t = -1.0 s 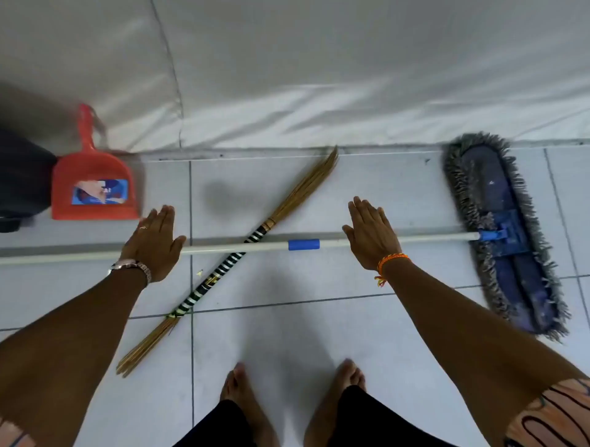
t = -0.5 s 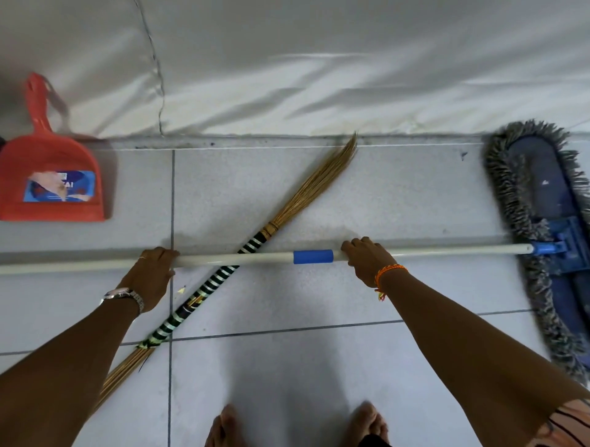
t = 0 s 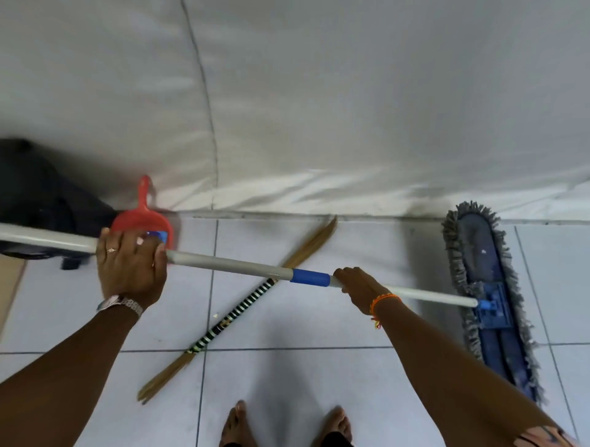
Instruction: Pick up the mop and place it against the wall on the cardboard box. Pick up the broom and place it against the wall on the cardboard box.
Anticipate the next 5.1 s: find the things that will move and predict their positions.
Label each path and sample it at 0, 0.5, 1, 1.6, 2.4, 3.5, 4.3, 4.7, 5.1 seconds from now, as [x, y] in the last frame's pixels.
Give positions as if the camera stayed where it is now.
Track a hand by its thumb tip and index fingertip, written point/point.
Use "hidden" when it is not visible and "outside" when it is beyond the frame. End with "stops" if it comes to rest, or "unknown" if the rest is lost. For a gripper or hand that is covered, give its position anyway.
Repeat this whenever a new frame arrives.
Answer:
blue flat mop with white pole: [311, 277] [295, 173] hidden hidden outside outside outside outside outside
right hand: [349, 286]/[340, 280] [368, 243]/[358, 245] unknown

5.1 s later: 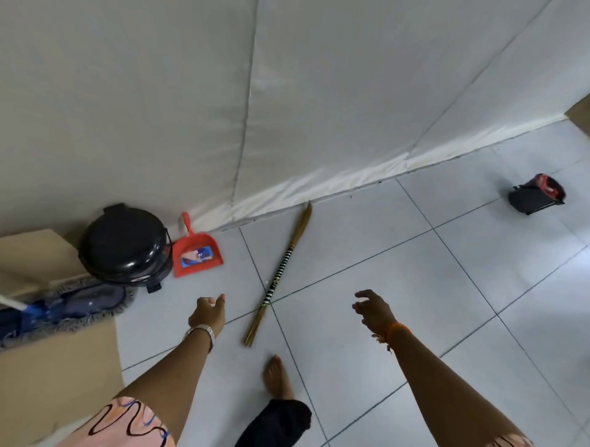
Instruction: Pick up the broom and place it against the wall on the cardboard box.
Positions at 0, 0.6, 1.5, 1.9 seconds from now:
straw broom with striped handle: [278, 274] [278, 274] [278, 270] [264, 202]
left hand: [224, 295]/[219, 309] [267, 296]/[253, 293] [255, 304]/[252, 298] [205, 199]/[163, 204]
right hand: [368, 311]/[359, 301] [322, 259]/[317, 252] [291, 253]/[287, 253] [288, 209]/[283, 204]

